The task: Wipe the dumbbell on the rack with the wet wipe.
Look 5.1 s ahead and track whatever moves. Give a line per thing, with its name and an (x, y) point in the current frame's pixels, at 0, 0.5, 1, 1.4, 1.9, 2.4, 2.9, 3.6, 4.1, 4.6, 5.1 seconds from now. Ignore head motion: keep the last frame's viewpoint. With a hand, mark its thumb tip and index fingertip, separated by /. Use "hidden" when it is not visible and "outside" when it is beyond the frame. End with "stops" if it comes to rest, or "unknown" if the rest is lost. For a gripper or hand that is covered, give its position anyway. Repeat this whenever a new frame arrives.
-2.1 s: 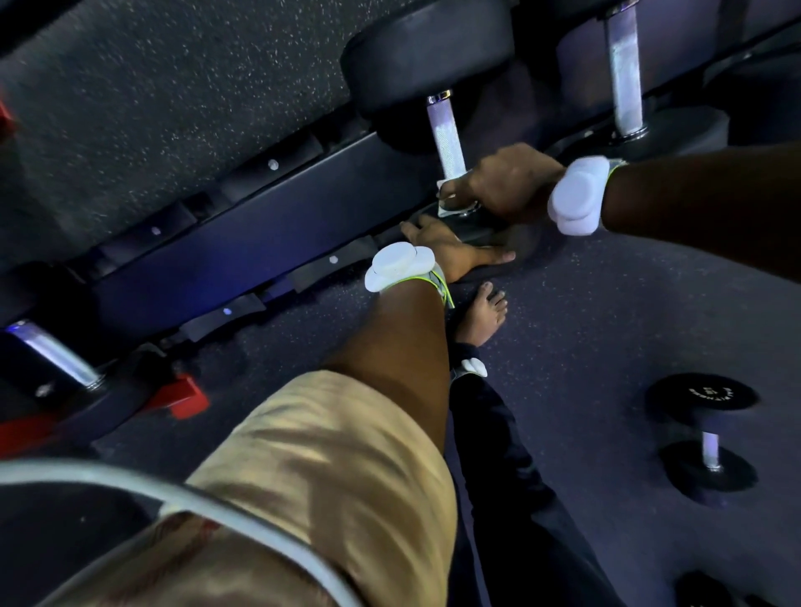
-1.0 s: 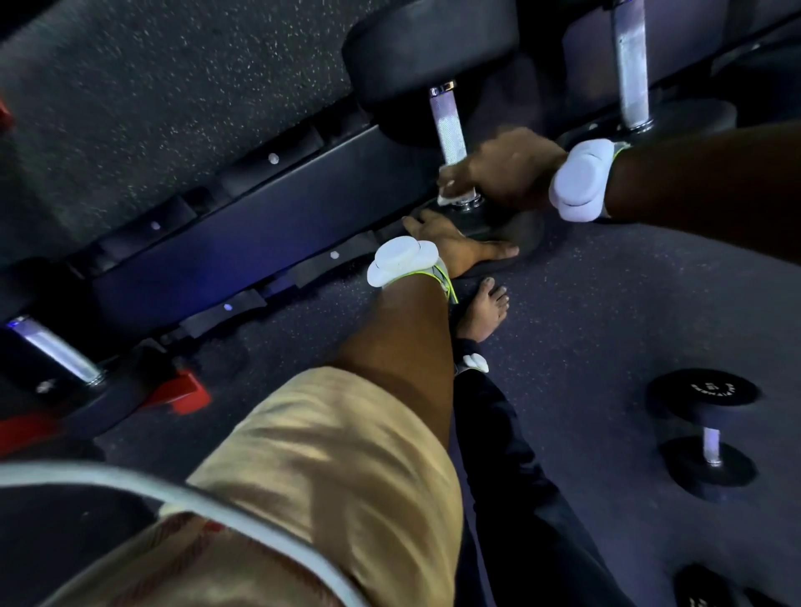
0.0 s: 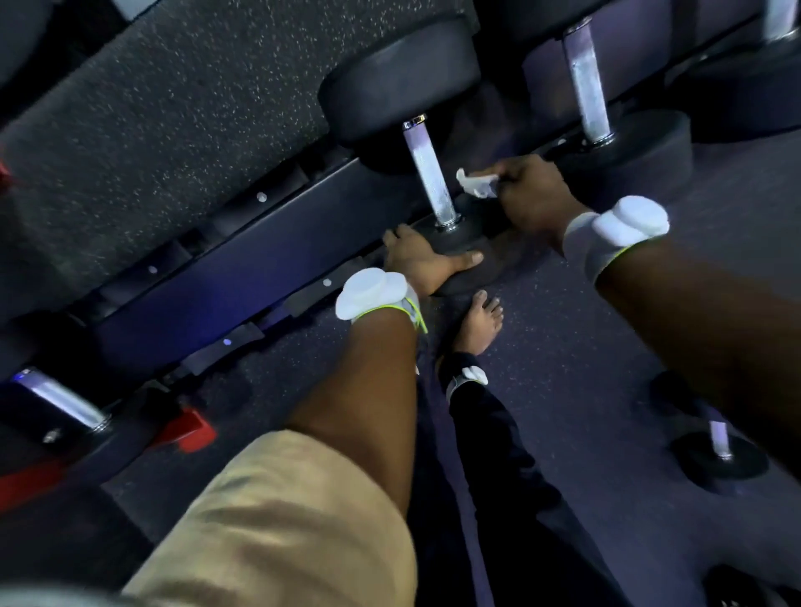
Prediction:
white wet wipe: (477, 184) (419, 132) (422, 128) (428, 128) (440, 125) (453, 122) (430, 141) (494, 154) (641, 68) (637, 8) hidden
left hand: (478, 255)/(411, 235) (408, 73)/(373, 54) (399, 81)/(365, 55) (396, 78)/(364, 53) (397, 86)/(367, 59) (396, 81)/(367, 53) (401, 78)/(367, 54) (406, 80)/(375, 54) outside outside outside
right hand: (486, 193)/(476, 185) (416, 133)/(420, 147) (422, 125)/(433, 139) (431, 132)/(437, 147) (405, 140)/(388, 151) (461, 139)/(451, 124) (434, 162)/(432, 158) (509, 168)/(489, 157) (642, 96)/(636, 63) (637, 14)/(622, 14) (601, 36)/(595, 28)

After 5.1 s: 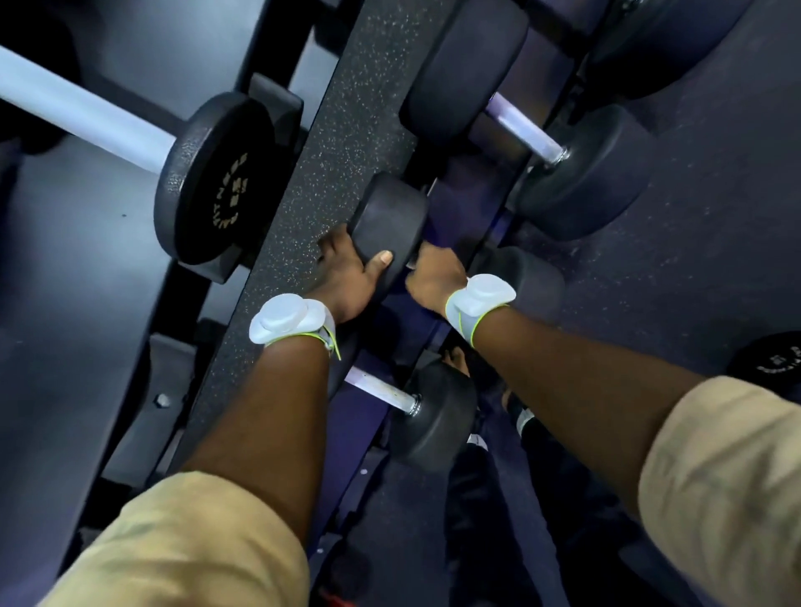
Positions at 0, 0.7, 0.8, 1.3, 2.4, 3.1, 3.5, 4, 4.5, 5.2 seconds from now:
white wet wipe: hidden hidden hidden hidden (424, 254) (443, 267) (449, 265) hidden hidden hidden
right hand: (417, 273)/(415, 258) (419, 270)/(417, 263) (417, 260)/(421, 261) (420, 271)/(421, 263) (440, 273)/(431, 262) (460, 279)/(450, 270) (461, 277)/(459, 278) (471, 280)/(469, 282) (467, 281)/(468, 284) (462, 280)/(463, 282)

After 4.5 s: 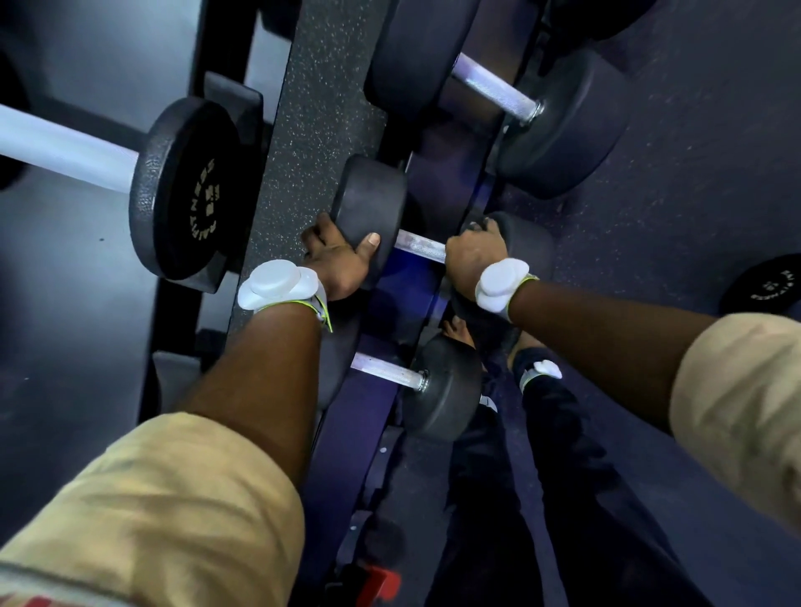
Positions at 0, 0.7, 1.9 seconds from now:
right hand: (457, 254)/(458, 256) (452, 254)/(453, 255) (409, 234)/(409, 234)

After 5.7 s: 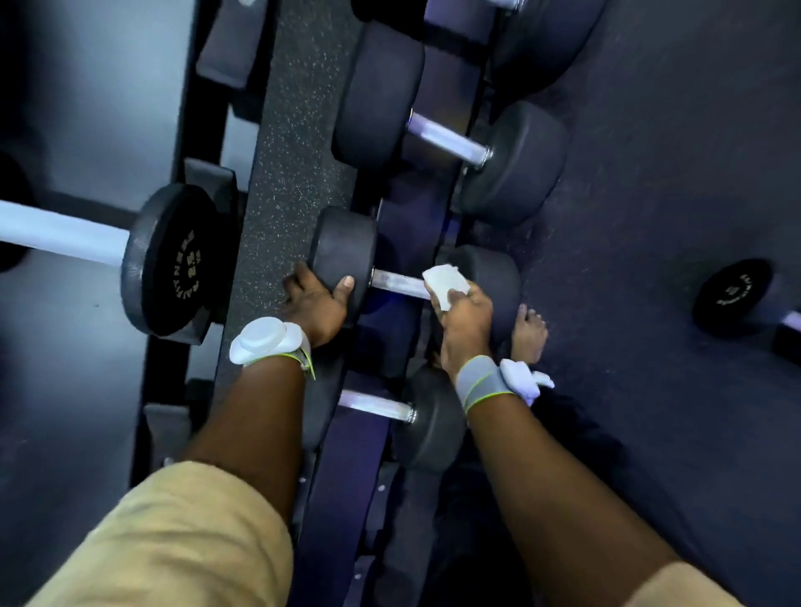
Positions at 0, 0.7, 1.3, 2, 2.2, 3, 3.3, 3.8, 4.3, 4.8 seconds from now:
white wet wipe: (446, 284) (454, 168) (463, 143) (468, 141) (463, 144) (475, 146) (474, 148) (469, 143) (480, 165) (485, 148)
left hand: (346, 276)/(291, 264) (426, 144)/(423, 154) (453, 115)/(453, 113) (444, 130)/(449, 135) (428, 138)/(433, 130) (455, 153)/(462, 140) (468, 168)/(463, 138) (464, 154)/(448, 115) (467, 161)/(447, 120) (478, 164)/(487, 133)
right hand: (443, 293)/(439, 273) (455, 178)/(451, 146) (459, 124)/(455, 115) (475, 117)/(479, 118) (487, 125)/(485, 111) (481, 143)/(467, 129) (482, 157)/(473, 130) (478, 156)/(479, 101) (487, 152)/(481, 139) (492, 130)/(489, 117)

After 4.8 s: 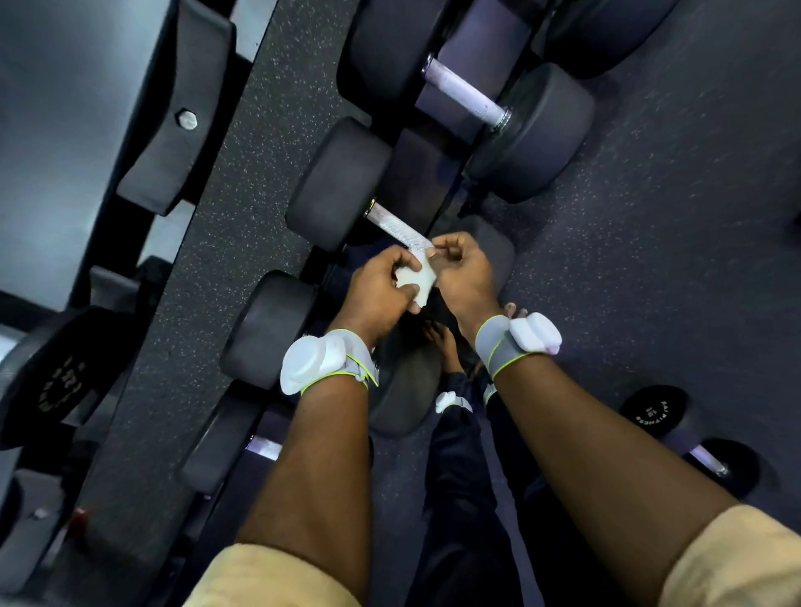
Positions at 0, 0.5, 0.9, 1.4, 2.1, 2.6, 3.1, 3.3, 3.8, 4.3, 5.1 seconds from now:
white wet wipe: (418, 278) (406, 243) (416, 182) (398, 197) (374, 214) (395, 222) (394, 227) hidden hidden hidden (416, 256)
left hand: (407, 293)/(418, 271) (363, 223)/(379, 207) (367, 236)/(344, 129) (350, 236)/(345, 127) (352, 233)/(341, 126) (350, 236)/(341, 127) (348, 233)/(340, 126) (351, 231)/(342, 126) (344, 233)/(341, 126) (343, 233)/(338, 125) (350, 238)/(342, 125)
right hand: (431, 260)/(432, 246) (415, 247)/(407, 237) (419, 184)/(416, 187) (383, 214)/(380, 204) (387, 237)/(387, 200) (415, 240)/(407, 212) (404, 250)/(409, 215) (386, 237)/(393, 202) (420, 239)/(417, 238) (432, 242)/(431, 242) (428, 243)/(429, 243)

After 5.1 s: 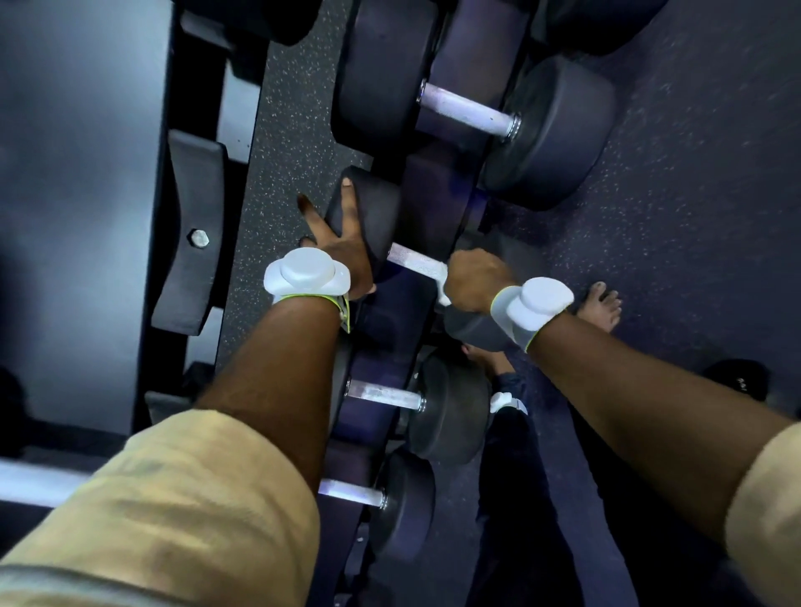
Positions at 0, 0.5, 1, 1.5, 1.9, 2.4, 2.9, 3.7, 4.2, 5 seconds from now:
white wet wipe: (443, 293) hidden hidden hidden hidden hidden (457, 248) (539, 102) (510, 55) (498, 105)
left hand: (373, 291)/(344, 183) (368, 273)/(343, 187) (361, 271)/(340, 185) (359, 273)/(342, 188) (360, 271)/(343, 187) (359, 268)/(343, 186) (367, 269)/(344, 184) (525, 118)/(518, 99) (576, 123)/(489, 179) (588, 104)/(494, 191)
right hand: (453, 279)/(454, 276) (379, 254)/(374, 259) unknown

